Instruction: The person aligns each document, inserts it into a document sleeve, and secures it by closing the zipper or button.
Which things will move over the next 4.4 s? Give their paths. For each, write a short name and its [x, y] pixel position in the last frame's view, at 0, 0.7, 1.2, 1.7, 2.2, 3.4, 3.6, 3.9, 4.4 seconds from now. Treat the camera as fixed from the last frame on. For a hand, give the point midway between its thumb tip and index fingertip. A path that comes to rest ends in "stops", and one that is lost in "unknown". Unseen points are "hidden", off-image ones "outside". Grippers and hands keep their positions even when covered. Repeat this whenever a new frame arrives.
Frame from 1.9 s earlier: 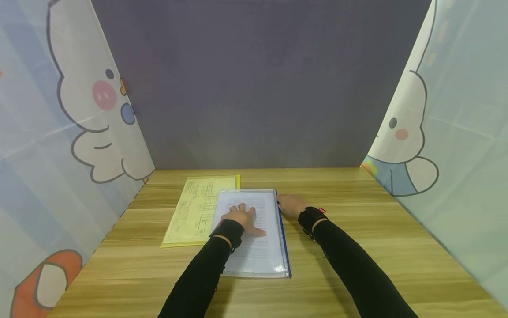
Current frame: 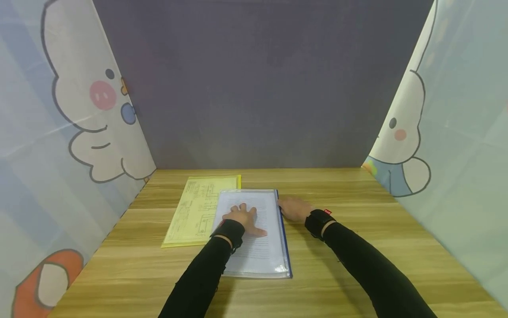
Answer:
right hand: [280, 212] [282, 215] [283, 217] [282, 220] [282, 221] [284, 224] [284, 224] [284, 225] [284, 228]

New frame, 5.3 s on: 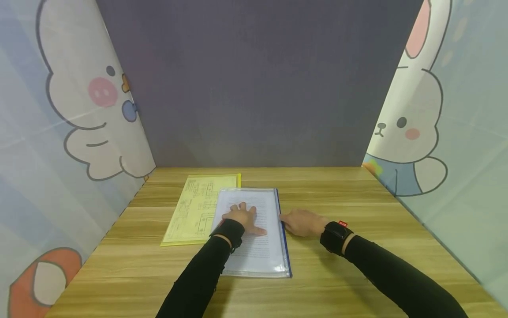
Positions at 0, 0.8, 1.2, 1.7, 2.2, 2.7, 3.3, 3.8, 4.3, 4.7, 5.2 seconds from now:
clear document sleeve with blue zipper: [251, 229] [251, 229] [251, 230] [251, 230] [251, 229] [251, 230] [251, 230] [250, 230] [253, 221] [253, 212] [252, 209]
left hand: [259, 225] [259, 225] [259, 225] [259, 225] [258, 226] [258, 226] [269, 238] unknown
right hand: [284, 230] [285, 233] [285, 235] [285, 238] [285, 240] [285, 243] [286, 243] [284, 244] [287, 233] [286, 224] [285, 219]

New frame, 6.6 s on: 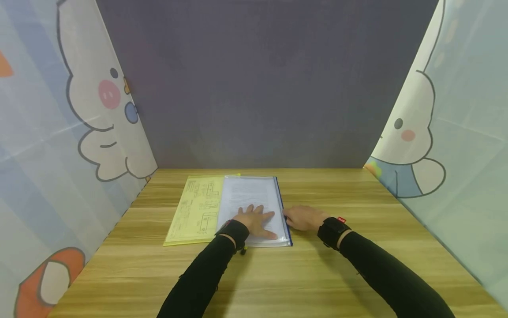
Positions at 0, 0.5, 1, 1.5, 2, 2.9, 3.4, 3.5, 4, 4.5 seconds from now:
right hand: [288, 225] [288, 228] [288, 233] [288, 235] [289, 237] [291, 244] [292, 247] [292, 248] [295, 252] [296, 252]

